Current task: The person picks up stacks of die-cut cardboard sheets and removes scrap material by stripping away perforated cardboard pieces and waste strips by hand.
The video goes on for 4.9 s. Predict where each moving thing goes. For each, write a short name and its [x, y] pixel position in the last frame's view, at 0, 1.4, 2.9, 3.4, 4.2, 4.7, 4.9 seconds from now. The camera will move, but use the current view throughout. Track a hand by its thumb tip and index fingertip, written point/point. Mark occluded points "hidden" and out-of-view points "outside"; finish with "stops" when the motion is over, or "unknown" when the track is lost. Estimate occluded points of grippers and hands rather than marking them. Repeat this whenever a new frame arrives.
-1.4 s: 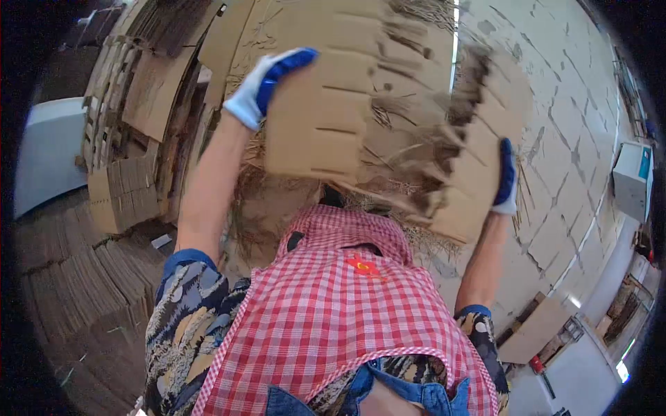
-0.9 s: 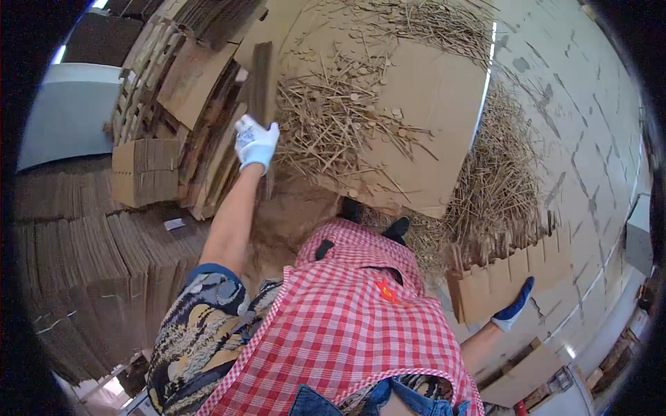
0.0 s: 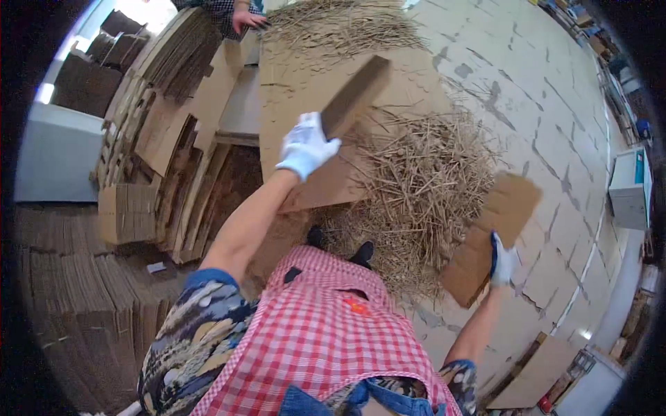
stack of slotted die-cut cardboard: [335, 116] [252, 66] [207, 97] [279, 97] [383, 207] [330, 184] [293, 159]
stack of slotted die-cut cardboard: [489, 239] [429, 186] [447, 299] [396, 359] [390, 369] [405, 357] [408, 348]
left hand: [337, 141]/[315, 115] [251, 73]/[228, 60] [187, 66]/[189, 56] [273, 118]/[257, 96] [349, 234]/[343, 189] [309, 201]/[301, 165] [275, 171]/[266, 146]
right hand: [496, 235]/[508, 230] [420, 192]/[441, 195] [443, 298]/[451, 307] [377, 364]/[383, 374] [368, 369]/[371, 379] [383, 363]/[389, 372] [385, 355]/[396, 361]

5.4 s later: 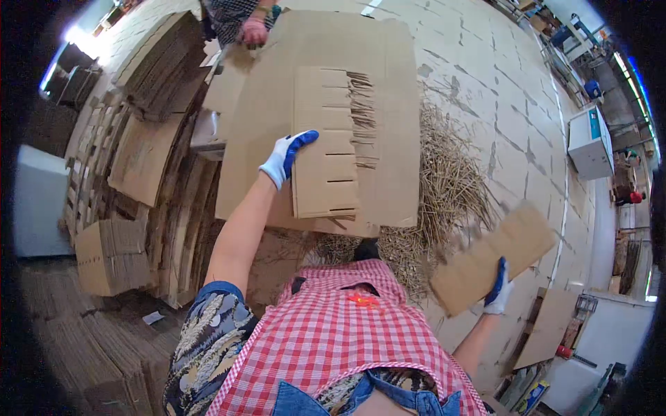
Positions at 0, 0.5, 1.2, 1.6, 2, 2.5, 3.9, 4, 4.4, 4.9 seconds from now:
stack of slotted die-cut cardboard: [327, 144] [339, 130] [334, 125] stops
stack of slotted die-cut cardboard: [492, 260] [485, 174] [454, 181] [429, 177] [430, 174] [432, 171] [431, 168] [428, 168] [448, 181] [474, 185]
small flat notched cardboard sheet: [227, 83] [227, 83] [227, 83] [222, 86] [214, 98] [215, 92] [225, 91] [228, 86] [228, 89] [233, 74]
left hand: [311, 135]/[316, 134] [315, 128]/[321, 133] [217, 101]/[199, 104] [206, 105]/[197, 106] [200, 121]/[191, 123] [206, 113]/[196, 113] [218, 110]/[210, 107] [223, 107]/[214, 104] [218, 111]/[202, 108] [350, 184]/[360, 158]
right hand: [504, 263]/[504, 256] [510, 172]/[495, 162] [478, 175]/[461, 167] [446, 172]/[429, 169] unknown

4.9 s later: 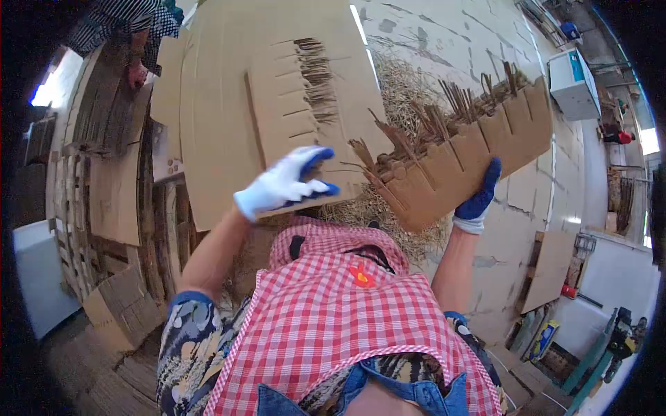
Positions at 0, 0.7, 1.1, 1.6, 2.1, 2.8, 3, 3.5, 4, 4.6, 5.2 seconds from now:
stack of slotted die-cut cardboard: [460, 156] [515, 208] [535, 232] [519, 231] [527, 221] [536, 234] [534, 237] [537, 233] [538, 233] [523, 229] [514, 232]
left hand: [321, 180]/[327, 149] [477, 187]/[476, 192] [505, 215]/[508, 208] [521, 245]/[509, 257] [465, 253]/[454, 241] [498, 245]/[495, 230] [485, 217]/[480, 207] [490, 244]/[484, 228] [511, 228]/[510, 217] [515, 209]/[517, 205] [529, 243]/[539, 227]

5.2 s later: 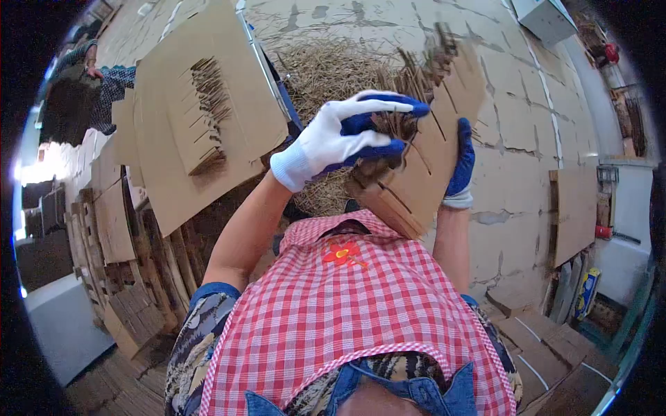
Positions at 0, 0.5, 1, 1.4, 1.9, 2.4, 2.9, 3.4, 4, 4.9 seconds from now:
stack of slotted die-cut cardboard: [427, 146] [407, 139] [412, 137] [409, 131] [418, 116] [416, 110] [390, 105] [380, 94] [457, 95] [466, 108]
left hand: [393, 137]/[409, 109] [401, 178]/[420, 161] [391, 148]/[398, 169] [405, 150]/[392, 172] [384, 148]/[375, 142] [394, 108]/[397, 133] [368, 131]/[352, 137] [354, 153]/[346, 148] [370, 146]/[362, 108] [377, 147]/[377, 126]
right hand: [469, 124]/[439, 103] [437, 117]/[408, 102] [440, 105]/[410, 90] [439, 102]/[415, 89] [444, 100]/[431, 74] [453, 82]/[432, 62] [409, 81]/[399, 79] [361, 63]/[396, 55] [484, 98]/[469, 83] [483, 141]/[473, 119]

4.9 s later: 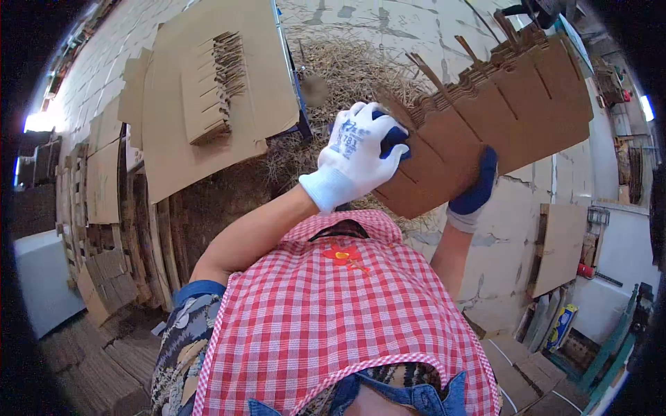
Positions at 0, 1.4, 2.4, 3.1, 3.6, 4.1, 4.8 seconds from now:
stack of slotted die-cut cardboard: [481, 123] [460, 129] [442, 137] [438, 138] [442, 132] [439, 132] [416, 137]
left hand: [395, 141]/[398, 121] [410, 124]/[401, 104] [390, 123]/[387, 113] [366, 112]/[369, 114] [397, 113]/[391, 113] [388, 98]/[388, 92] [424, 111]/[447, 76]
right hand: [492, 155]/[484, 134] [447, 164]/[453, 148] [447, 169]/[448, 152] [451, 164]/[448, 149] [444, 164]/[439, 150] [444, 157]/[437, 142] [451, 112]/[416, 92]

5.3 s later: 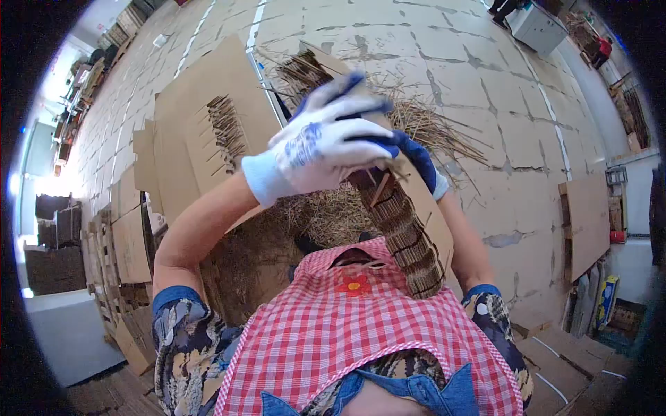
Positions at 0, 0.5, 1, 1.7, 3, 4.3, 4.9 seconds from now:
stack of slotted die-cut cardboard: [383, 177] [384, 170] [371, 158] [366, 156] [374, 180] [416, 154] [423, 152]
left hand: [371, 155]/[387, 142] [363, 112]/[359, 104] [365, 105]/[361, 96] [379, 175]/[389, 160] [370, 189]/[360, 201] [357, 162]/[356, 177] [370, 141]/[362, 137]
right hand: [399, 138]/[374, 131] [387, 130]/[369, 120] [397, 121]/[373, 110] [385, 125]/[366, 135] [371, 162]/[382, 159] [448, 150]/[440, 147] [450, 165]/[444, 159]

